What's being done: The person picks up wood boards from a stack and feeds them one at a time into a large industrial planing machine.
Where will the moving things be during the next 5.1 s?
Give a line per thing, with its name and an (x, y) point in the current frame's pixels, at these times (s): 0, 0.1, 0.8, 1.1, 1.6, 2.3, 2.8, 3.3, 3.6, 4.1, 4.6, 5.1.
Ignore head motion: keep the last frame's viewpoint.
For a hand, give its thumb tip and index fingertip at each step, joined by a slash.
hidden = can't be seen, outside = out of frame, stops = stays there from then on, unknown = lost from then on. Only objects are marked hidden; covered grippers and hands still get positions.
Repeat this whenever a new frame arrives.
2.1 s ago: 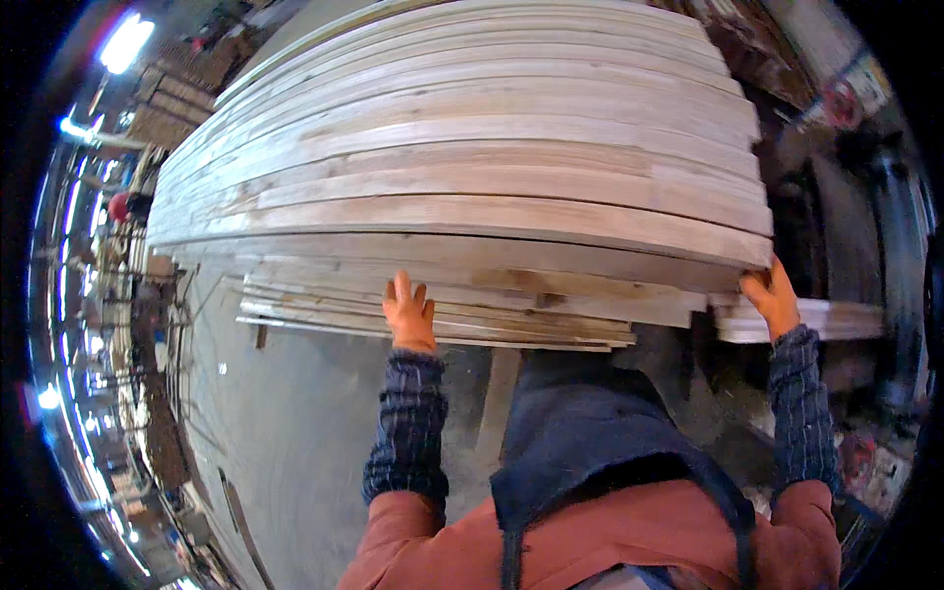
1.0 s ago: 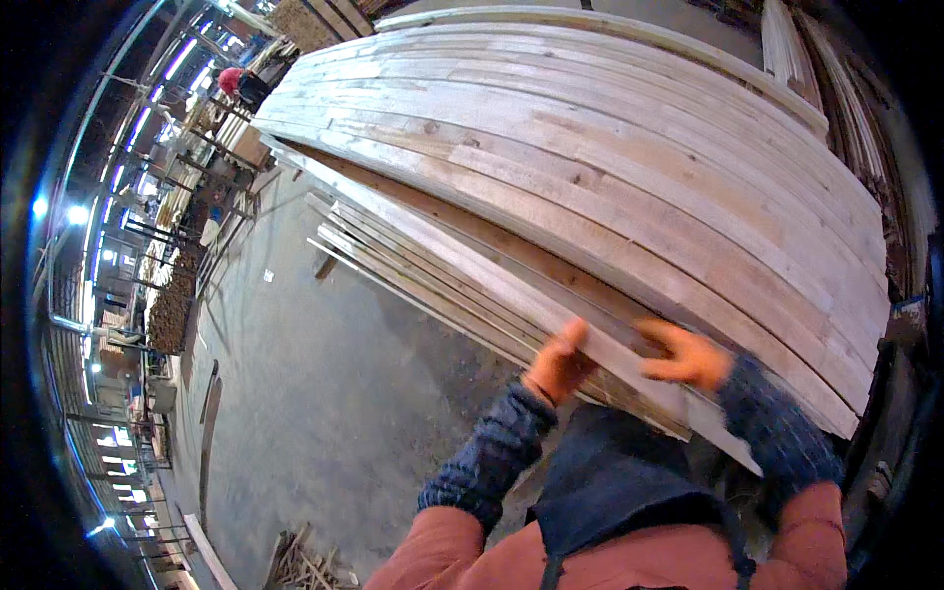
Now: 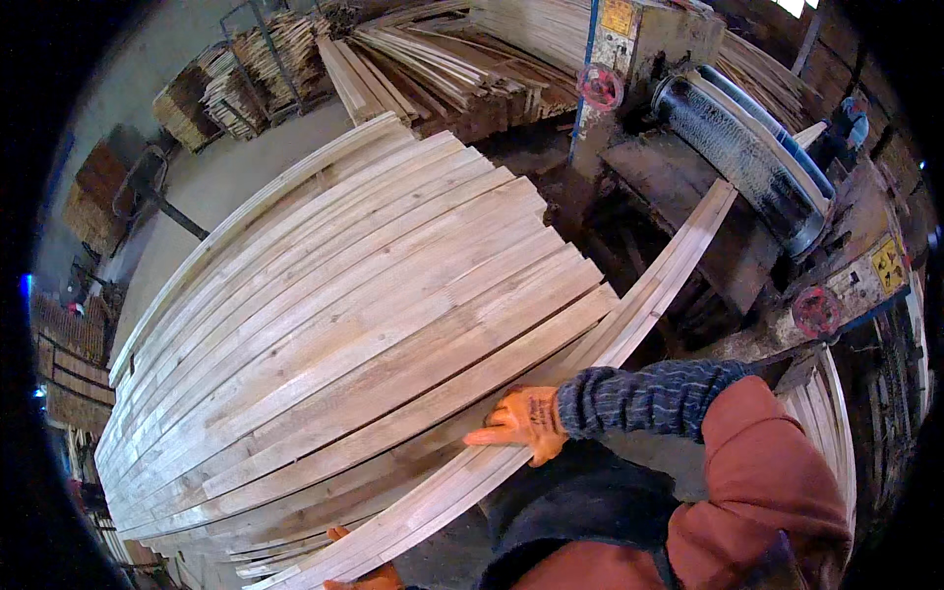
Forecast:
bundle of long pale wood boards: (494, 460) (523, 449) (576, 421) (584, 426) (560, 437) (589, 413) (663, 389) (661, 346) (663, 304) (650, 268) (650, 268) hidden
bundle of long pale wood boards: hidden hidden hidden hidden hidden hidden hidden (419, 487) (407, 460) (388, 491) (357, 484) (348, 522)
left hand: (324, 581)/(323, 541) outside/(326, 562) (458, 517)/(473, 479) (562, 475)/(542, 460) (494, 479)/(461, 448) (456, 496)/(418, 455) (552, 441)/(529, 405) (399, 477)/(389, 477) (383, 468)/(397, 452) (375, 485)/(378, 496) (325, 479)/(339, 466) (424, 503)/(429, 481)
right hand: (538, 462)/(467, 437) (569, 440)/(500, 425) (601, 399)/(557, 392) (629, 364)/(582, 354) (665, 298)/(636, 273) (672, 285)/(643, 258) (616, 388)/(568, 370) (655, 329)/(615, 308) (678, 316)/(676, 274) (617, 319)/(615, 302) (617, 320)/(610, 305) (413, 505)/(404, 474)

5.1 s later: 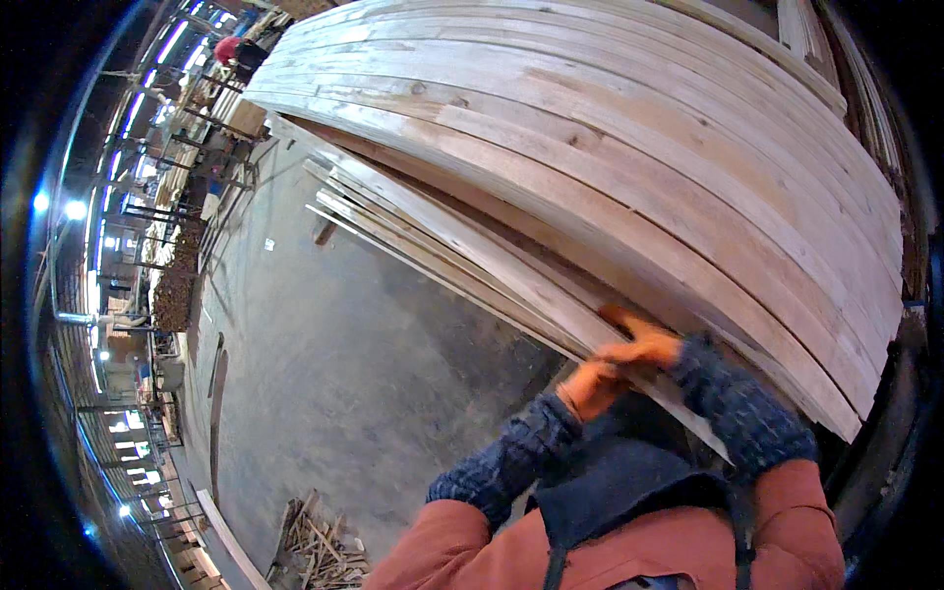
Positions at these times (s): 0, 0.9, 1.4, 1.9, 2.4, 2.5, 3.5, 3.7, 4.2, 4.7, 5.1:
bundle of long pale wood boards: (524, 288) (666, 369) (750, 404) (791, 411) (795, 403) (795, 403) (792, 394) (789, 395) (771, 384) stops
left hand: (617, 365)/(635, 352) (470, 265)/(490, 257) (535, 328)/(541, 315) (657, 377)/(653, 328) (650, 361)/(659, 312) (649, 358)/(659, 309) (593, 334)/(610, 295) (613, 341)/(630, 300) (624, 346)/(643, 304) (615, 334)/(634, 293) (660, 356)/(684, 314)
right hand: (616, 359)/(618, 318) (723, 432)/(741, 370) (807, 447)/(824, 404) (818, 444)/(835, 402) (827, 428)/(840, 401) (828, 426)/(842, 401) (825, 424)/(843, 398) (808, 432)/(836, 393) (789, 406)/(814, 381) (795, 412)/(813, 387) (796, 405)/(814, 382)

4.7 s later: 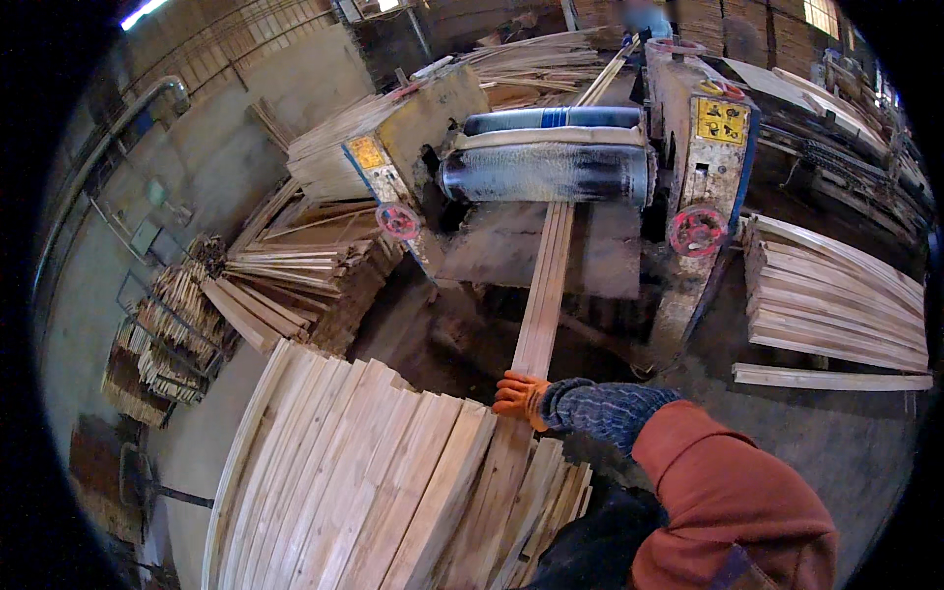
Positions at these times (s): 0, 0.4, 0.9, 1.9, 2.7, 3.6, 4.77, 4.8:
bundle of long pale wood boards: (506, 460) (506, 458) (511, 441) (515, 430) (513, 432) (516, 428) (527, 421) (531, 421)
left hand: outside (492, 577)/(455, 561) (496, 566)/(459, 549) (478, 568)/(440, 546) (480, 570)/(440, 547) (477, 573)/(436, 547) (519, 551)/(475, 516) (528, 541)/(482, 506)
right hand: (530, 410)/(497, 409) (526, 408)/(496, 402) (514, 389)/(502, 385) (516, 396)/(495, 387) (517, 394)/(496, 386) (516, 393)/(496, 386) (565, 352)/(526, 340) (569, 347)/(529, 334)

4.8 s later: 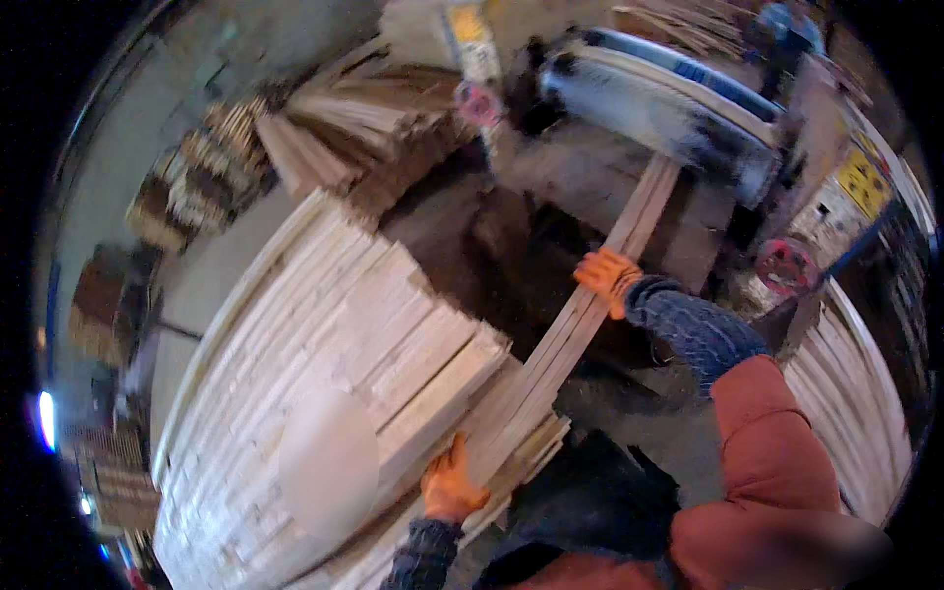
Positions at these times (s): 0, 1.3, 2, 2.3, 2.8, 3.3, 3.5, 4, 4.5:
bundle of long pale wood boards: (538, 381) (492, 467) (497, 443) (457, 440) (457, 440) hidden hidden hidden hidden
bundle of long pale wood boards: hidden hidden (388, 539) (413, 526) (388, 552) (343, 562) (346, 565) (332, 573) (346, 569)
left hand: (480, 486)/(452, 434) (461, 512)/(422, 480) (389, 524)/(393, 533) (397, 514)/(414, 520) (399, 530)/(402, 519) (364, 535)/(368, 521) (364, 539)/(370, 521) (359, 571)/(364, 529) (381, 549)/(384, 523)
right hand: (607, 308)/(574, 276) (519, 451)/(464, 447) (530, 459)/(472, 454) (468, 519)/(430, 508) (393, 551)/(351, 540) (347, 491)/(304, 480) (339, 515)/(318, 495) (427, 532)/(397, 510) (396, 553)/(369, 535)

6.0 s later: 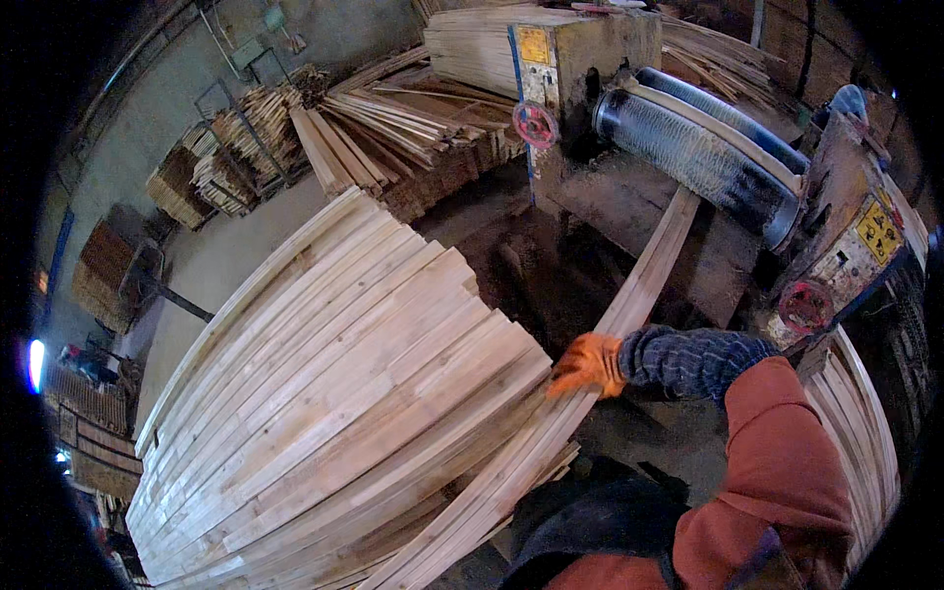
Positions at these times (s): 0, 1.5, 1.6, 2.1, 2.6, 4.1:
bundle of long pale wood boards: (546, 428) (510, 477) (523, 465) (548, 430) (612, 378) hidden
left hand: (373, 577)/(380, 550) (522, 498)/(491, 463) (526, 491)/(490, 455) (457, 543)/(430, 516) (489, 531)/(450, 495) (320, 537)/(326, 522)
right hand: (599, 388)/(544, 386) (575, 439)/(522, 429) (566, 440)/(513, 428) (616, 383)/(567, 363) (606, 411)/(557, 393) (424, 490)/(401, 461)

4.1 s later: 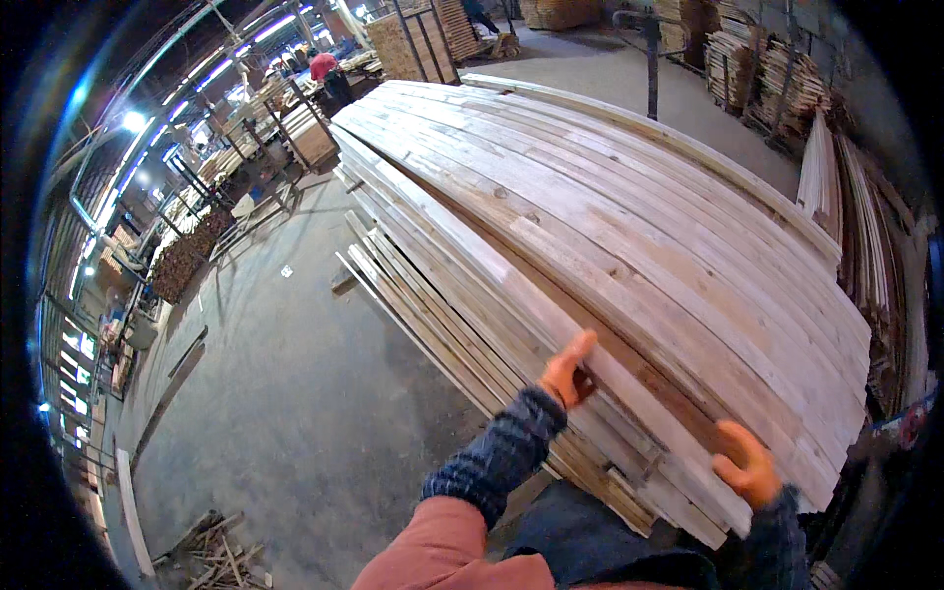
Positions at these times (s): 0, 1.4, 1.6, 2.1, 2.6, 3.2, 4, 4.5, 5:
bundle of long pale wood boards: (538, 310) (742, 499) (754, 515) (718, 508) (685, 491) (716, 511) (760, 548) (779, 540) (800, 524)
long pale wood board: hidden hidden hidden hidden hidden hidden hidden (592, 397) (571, 385)
left hand: (584, 341)/(597, 341) (486, 355)/(512, 349) (481, 374)/(520, 369) (629, 502)/(635, 491) (606, 457)/(633, 423) (625, 479)/(661, 438) (658, 503)/(684, 464) (620, 378)/(618, 389) (607, 406)/(589, 409)
right hand: (715, 468)/(724, 429) (720, 525)/(743, 470) (748, 535)/(764, 491) (714, 532)/(720, 490) (776, 531)/(788, 508) (718, 529)/(735, 490) (700, 535)/(709, 491) (706, 537)/(723, 491) (694, 459)/(705, 424)

